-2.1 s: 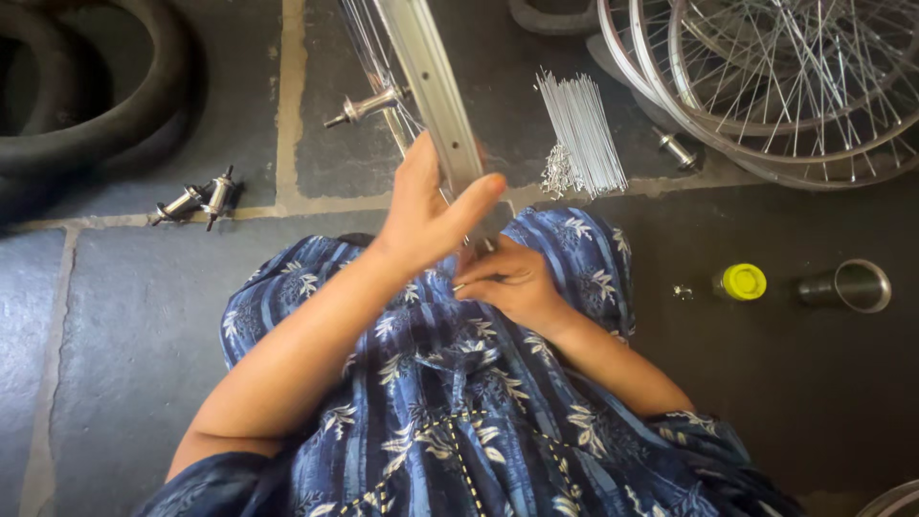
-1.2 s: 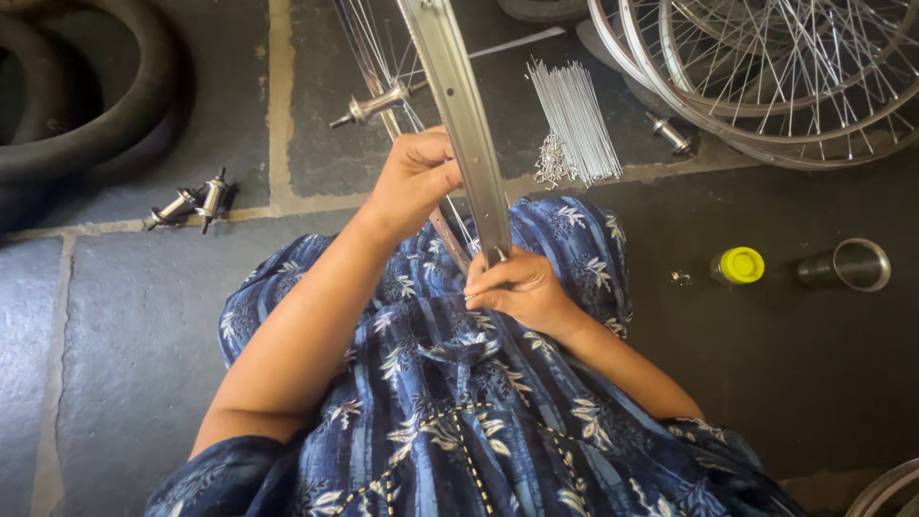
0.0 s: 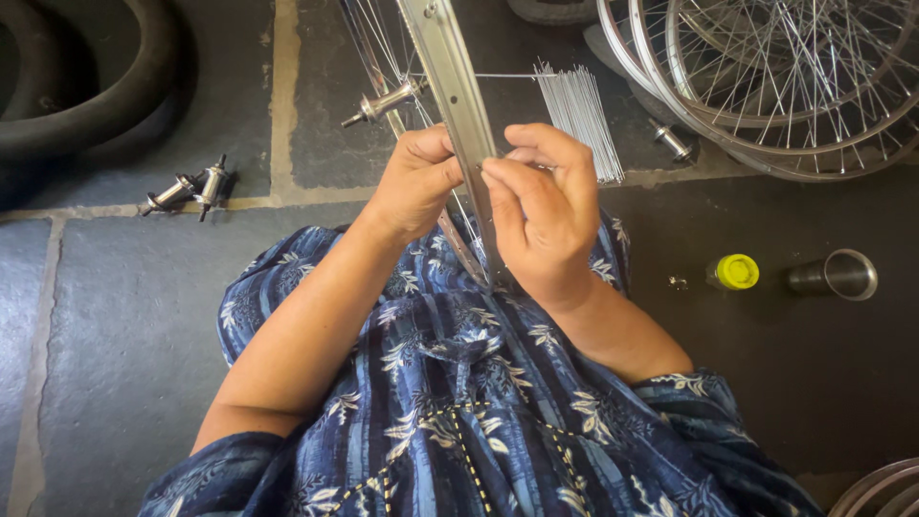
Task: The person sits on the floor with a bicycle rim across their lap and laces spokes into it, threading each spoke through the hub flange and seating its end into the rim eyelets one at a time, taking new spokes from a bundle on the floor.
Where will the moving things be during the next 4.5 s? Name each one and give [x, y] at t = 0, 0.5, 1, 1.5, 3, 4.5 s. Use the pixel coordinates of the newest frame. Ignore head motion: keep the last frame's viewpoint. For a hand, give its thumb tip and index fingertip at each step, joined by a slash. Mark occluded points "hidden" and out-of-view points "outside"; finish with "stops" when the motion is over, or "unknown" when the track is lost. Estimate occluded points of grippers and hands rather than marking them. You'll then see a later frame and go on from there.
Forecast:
right hand: [489, 168]/[492, 160] [476, 167]/[481, 159] [479, 163]/[479, 153] [484, 164]/[482, 149] [508, 171]/[515, 163] [485, 160]/[482, 147]

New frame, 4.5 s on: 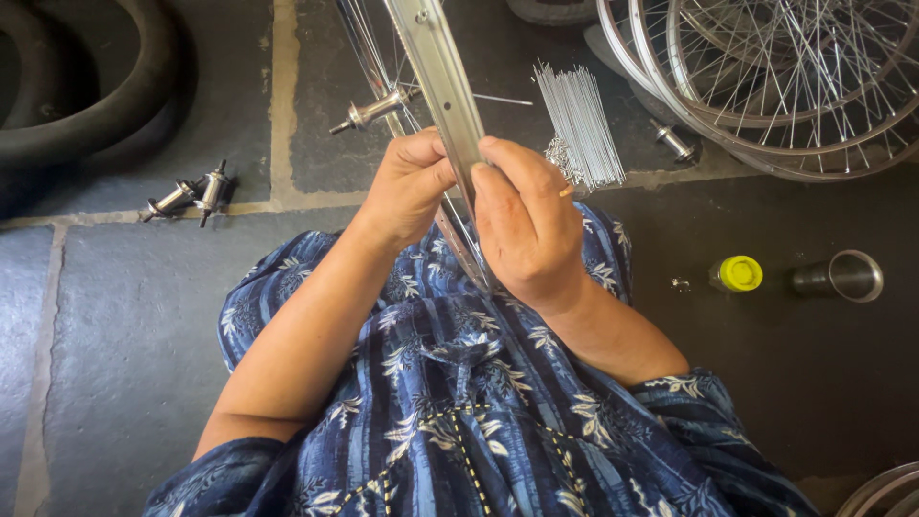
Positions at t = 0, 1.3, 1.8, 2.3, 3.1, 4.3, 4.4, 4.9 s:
partly laced bicycle wheel with hub: [445, 112] [434, 87] [431, 91] [418, 104] [425, 111] [412, 117] stops
left hand: [462, 162]/[473, 161] [463, 170]/[489, 158] [460, 170]/[487, 155] [446, 178]/[467, 174] [448, 177]/[472, 167] [427, 171]/[475, 140] [424, 182]/[456, 137] [430, 181]/[463, 172]
right hand: [482, 175]/[479, 161] [490, 200]/[477, 173] [490, 186]/[478, 154] [480, 247]/[502, 197] [488, 250]/[507, 205] [477, 256]/[494, 211] [476, 261]/[490, 215] [476, 263]/[490, 218]

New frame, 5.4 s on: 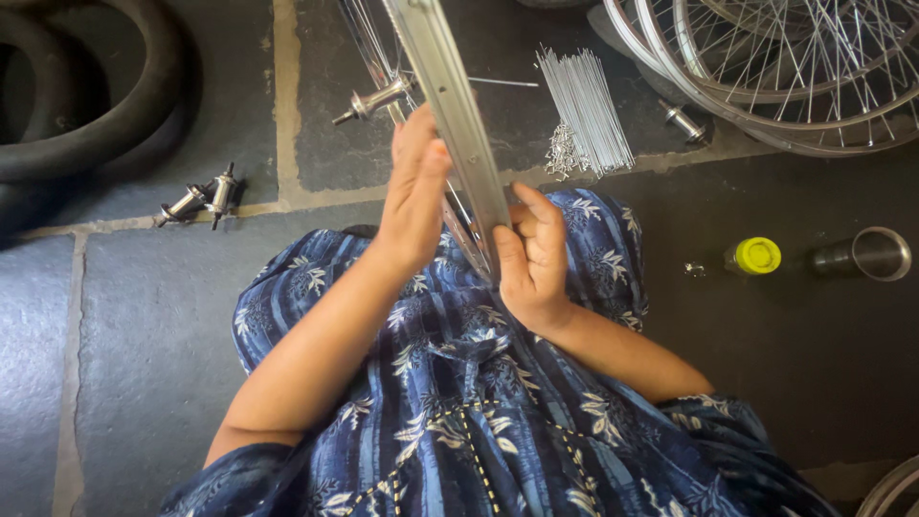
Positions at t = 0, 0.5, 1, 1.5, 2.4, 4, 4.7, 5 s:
partly laced bicycle wheel with hub: [442, 101] [341, 98] [354, 84] [371, 84] [366, 76] [367, 76] [348, 96] [346, 90]
left hand: [445, 147]/[464, 102] [282, 161]/[252, 96] [235, 172]/[219, 112] [223, 179]/[205, 124] [254, 162]/[234, 111] [326, 206]/[320, 139] [332, 184]/[269, 102] [299, 165]/[308, 123]
right hand: [503, 229]/[519, 184] [424, 225]/[420, 188] [418, 86]/[383, 60] unknown

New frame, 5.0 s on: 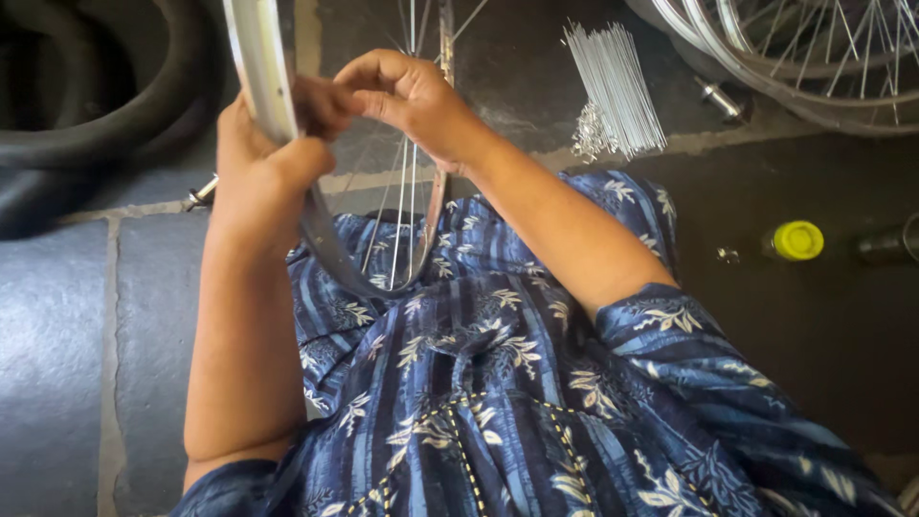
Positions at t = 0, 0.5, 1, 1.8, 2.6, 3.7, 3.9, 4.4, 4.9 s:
partly laced bicycle wheel with hub: [366, 79] [389, 61] outside outside [511, 86] [497, 95] [485, 97] [485, 115] [493, 123]
small metal spoke nipple: hidden hidden hidden hidden [532, 280] [525, 308] [532, 285] [563, 187] hidden
left hand: [322, 155]/[331, 113] [324, 192]/[308, 166] [302, 110]/[292, 78] [276, 124]/[264, 101] [578, 159]/[572, 117] [529, 155]/[538, 155] [514, 154]/[528, 149] [516, 165]/[528, 151] [517, 165]/[533, 141]
right hand: [354, 105]/[343, 89] [584, 105]/[578, 98] [587, 120]/[583, 119] [554, 102]/[550, 93] [530, 288]/[533, 275] [528, 313]/[527, 305] [560, 311]/[554, 300] [576, 193]/[584, 183] [541, 180]/[547, 174]

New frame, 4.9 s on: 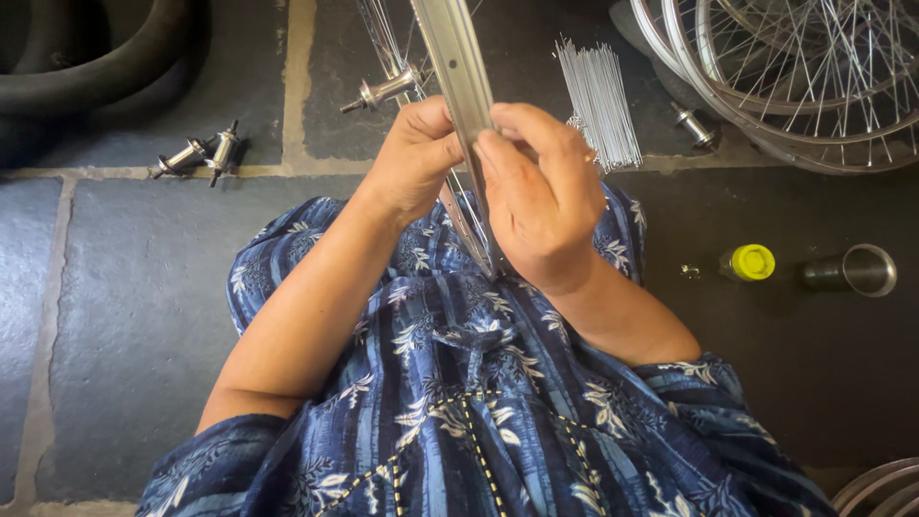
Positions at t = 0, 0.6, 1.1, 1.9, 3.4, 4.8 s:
partly laced bicycle wheel with hub: [448, 92] [451, 83] [448, 67] [451, 71] [445, 74] [358, 33]
left hand: [470, 138]/[488, 120] [471, 134]/[489, 120] [473, 119]/[502, 108] [469, 126]/[489, 115] [465, 122]/[487, 129] [225, 67]/outside
right hand: [484, 144]/[485, 134] [488, 143]/[486, 130] [501, 147]/[489, 122] [503, 183]/[548, 131] [502, 200]/[546, 157] [424, 135]/[406, 113]

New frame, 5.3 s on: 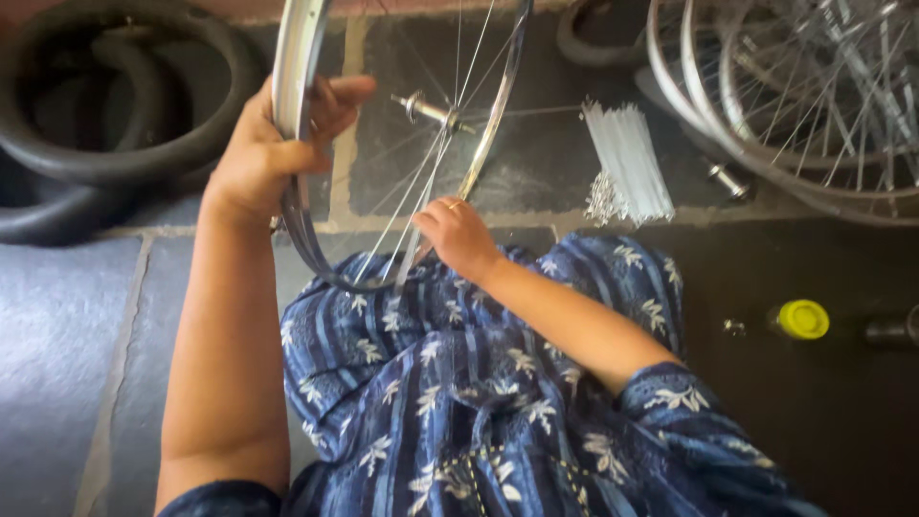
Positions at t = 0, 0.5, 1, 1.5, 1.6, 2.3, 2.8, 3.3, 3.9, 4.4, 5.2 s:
partly laced bicycle wheel with hub: [409, 115] [394, 113] [407, 117] [403, 110] [398, 109] [409, 120] [436, 68] [434, 45] [474, 94] [531, 134] [499, 129]
small metal spoke nipple: hidden hidden hidden hidden hidden hidden hidden hidden hidden [535, 324] [552, 309]
left hand: [320, 163]/[332, 103] [359, 180]/[355, 108] [373, 213]/[370, 139] [411, 235]/[399, 199] [399, 216]/[374, 175] [368, 257]/[361, 189] [376, 195]/[364, 120] [366, 175]/[367, 93] [508, 188]/[511, 138] [554, 194]/[580, 184] [541, 178]/[546, 179]
right hand: [426, 221]/[418, 211] [426, 94]/[401, 47] [423, 63]/[442, 72] [423, 126]/[415, 107] [421, 120]/[409, 105] [576, 114]/[571, 101] [603, 174]/[601, 176] [590, 174]/[590, 172] [540, 258]/[534, 250] [545, 329]/[541, 321] [567, 311]/[565, 303]

